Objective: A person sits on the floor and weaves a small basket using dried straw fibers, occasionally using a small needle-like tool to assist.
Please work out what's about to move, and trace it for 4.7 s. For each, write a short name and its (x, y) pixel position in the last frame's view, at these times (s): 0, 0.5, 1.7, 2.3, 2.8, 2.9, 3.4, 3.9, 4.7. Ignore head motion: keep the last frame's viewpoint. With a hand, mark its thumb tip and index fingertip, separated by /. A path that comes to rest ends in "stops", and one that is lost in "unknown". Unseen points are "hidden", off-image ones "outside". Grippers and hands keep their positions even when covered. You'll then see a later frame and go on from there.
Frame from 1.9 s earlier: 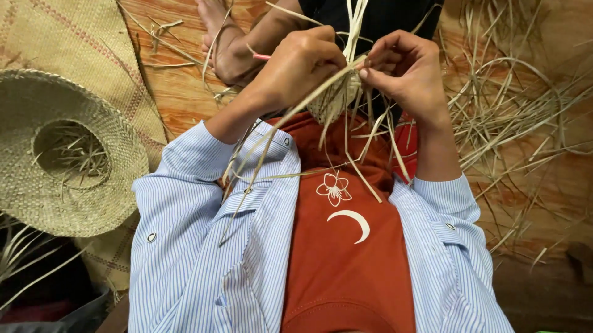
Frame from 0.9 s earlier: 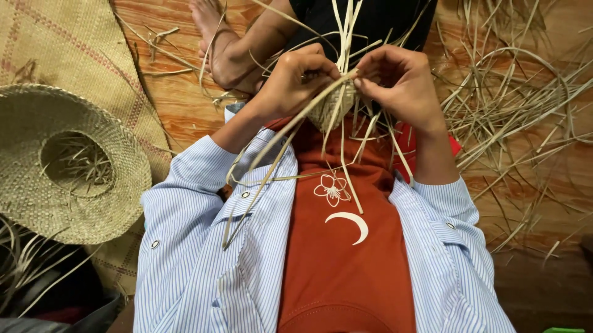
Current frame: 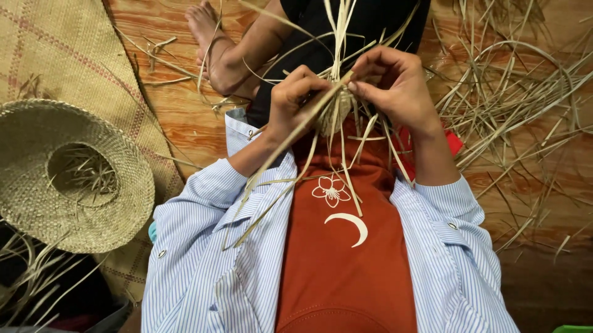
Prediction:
pink-handled needle tool: hidden (260, 96) (262, 83) (262, 87) (261, 88) (261, 86) stops
left hand: (331, 94)/(332, 86) (328, 86)/(341, 77) (344, 103)/(341, 101) (339, 81)/(340, 82) (333, 78)/(341, 75) (331, 80)/(342, 73) (331, 85)/(342, 78) (329, 84)/(344, 79) (323, 84)/(344, 78)
right hand: (350, 88)/(354, 70) (352, 85)/(347, 76) outside (371, 98)/(373, 101) (370, 85)/(369, 75) (373, 85)/(372, 77) (369, 90)/(370, 87) (363, 90)/(366, 87) (361, 91)/(362, 89)

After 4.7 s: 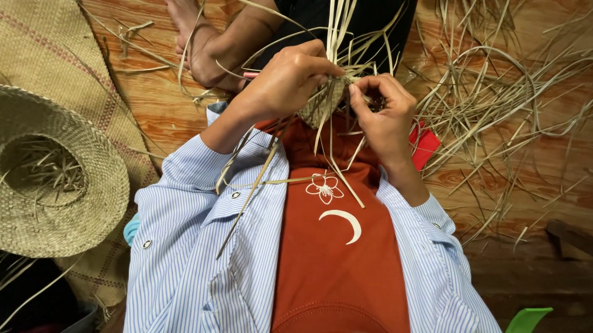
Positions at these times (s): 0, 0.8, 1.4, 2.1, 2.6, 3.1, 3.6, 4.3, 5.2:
left hand: (317, 79)/(338, 74) (314, 82)/(340, 78) (316, 82)/(340, 79) (311, 85)/(338, 83) (313, 88)/(337, 84) (315, 88)/(337, 84) (310, 94)/(339, 85) (328, 86)/(327, 86) (334, 84)/(333, 85)
right hand: (353, 89)/(356, 87) (353, 90)/(356, 88) (352, 91)/(354, 88) (349, 95)/(351, 90) (348, 97)/(350, 92) (345, 96)/(348, 93) (346, 96)/(348, 92) (343, 94)/(344, 93) (338, 97)/(340, 94)

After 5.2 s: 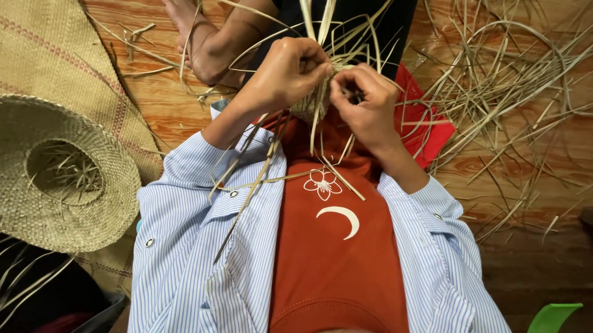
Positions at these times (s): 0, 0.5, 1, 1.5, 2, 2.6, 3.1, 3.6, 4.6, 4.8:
pink-handled needle tool: hidden hidden (245, 104) (245, 89) (251, 76) (254, 66) (253, 67) (250, 73) (250, 83) (247, 90)
left hand: (327, 70)/(326, 72) (325, 61)/(308, 52) (309, 90)/(321, 82) (310, 86)/(322, 75) (315, 81)/(328, 79) (314, 79)/(322, 78) (313, 79)/(320, 78) (309, 79)/(317, 77) (309, 83)/(316, 80) (307, 83)/(316, 81)
right hand: (333, 84)/(335, 81) (338, 78)/(344, 75) (342, 81)/(347, 78) (344, 81)/(348, 78) (344, 85)/(349, 80) (345, 78)/(350, 73) (347, 85)/(350, 85) (341, 85)/(346, 84) stops

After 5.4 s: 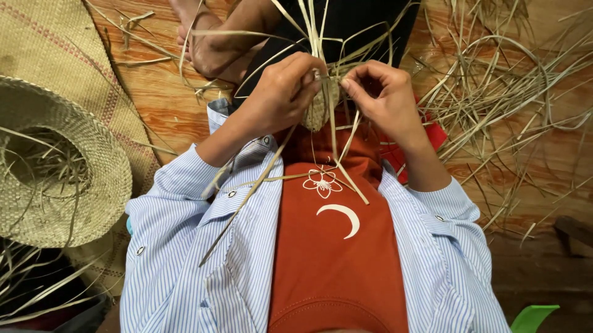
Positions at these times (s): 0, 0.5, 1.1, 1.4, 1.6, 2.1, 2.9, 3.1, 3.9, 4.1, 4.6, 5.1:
small woven straw basket with loose strands: (321, 100) (318, 102) (323, 100) (320, 101) (319, 100) (320, 102) (318, 104) (319, 105) (319, 103) (323, 103) (333, 102) (337, 98)
left hand: (317, 87)/(326, 69) (325, 87)/(327, 87) (327, 87)/(328, 90) (326, 85)/(327, 91) (325, 84)/(327, 89) (325, 86)/(327, 89) (325, 89)/(327, 92) (326, 89)/(326, 94) (324, 85)/(325, 91) (328, 93)/(335, 80) (340, 93)/(343, 98) (342, 89)/(349, 91)
right hand: (343, 85)/(344, 83) (341, 89)/(342, 89) (343, 89)/(349, 89) (340, 86)/(346, 86) (339, 85)/(343, 85) (341, 89)/(345, 88) (339, 85)/(342, 84) (339, 86)/(340, 83) (342, 93)/(341, 84) (348, 92)/(349, 88) (350, 98)/(351, 101) (349, 98)/(352, 92)

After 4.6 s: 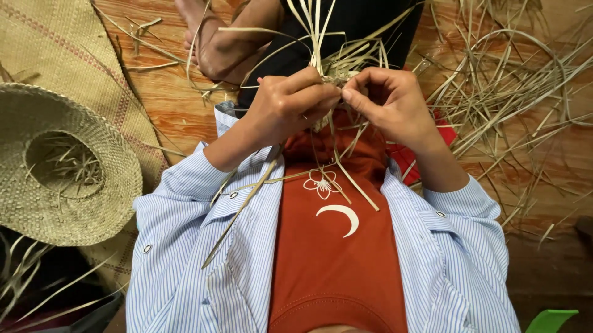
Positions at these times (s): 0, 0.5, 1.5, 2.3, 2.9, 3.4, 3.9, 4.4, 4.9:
left hand: (332, 91)/(335, 95) (334, 87)/(340, 88) (328, 72)/(324, 73) (323, 74)/(328, 77) (324, 79)/(328, 78) (323, 81)/(323, 84) (322, 81)/(323, 85) (324, 82)/(327, 83) (331, 87)/(339, 81)
right hand: (344, 95)/(345, 99) (343, 95)/(346, 89) (348, 84)/(348, 78) (344, 82)/(344, 76) (345, 78)/(343, 73) (347, 86)/(347, 75) (339, 77)/(340, 72) (338, 73)/(340, 70) (346, 101)/(370, 44)

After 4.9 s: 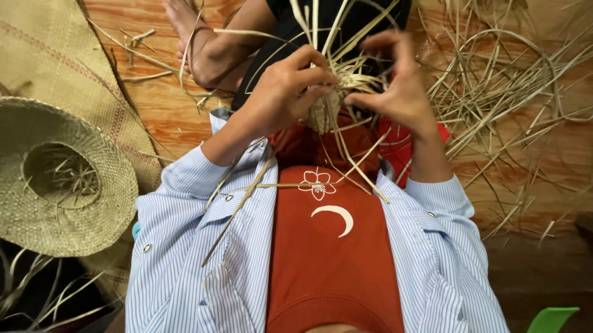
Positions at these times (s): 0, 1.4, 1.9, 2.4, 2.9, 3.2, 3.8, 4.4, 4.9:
pink-handled needle tool: hidden (234, 75) (184, 92) hidden hidden hidden hidden hidden hidden
left hand: (326, 90)/(334, 84) (301, 93)/(299, 90) (245, 112)/(247, 106) (310, 94)/(303, 77) (330, 93)/(312, 97) (322, 90)/(304, 82) (312, 88)/(303, 88) (305, 92)/(298, 91) (267, 79)/(261, 78)
right hand: (342, 104)/(364, 47) (331, 91)/(335, 81) (341, 84)/(344, 76) (333, 85)/(337, 69) (335, 80)/(336, 70) (345, 72)/(345, 69) (336, 90)/(353, 94) (331, 95)/(340, 92) (334, 94)/(341, 91)

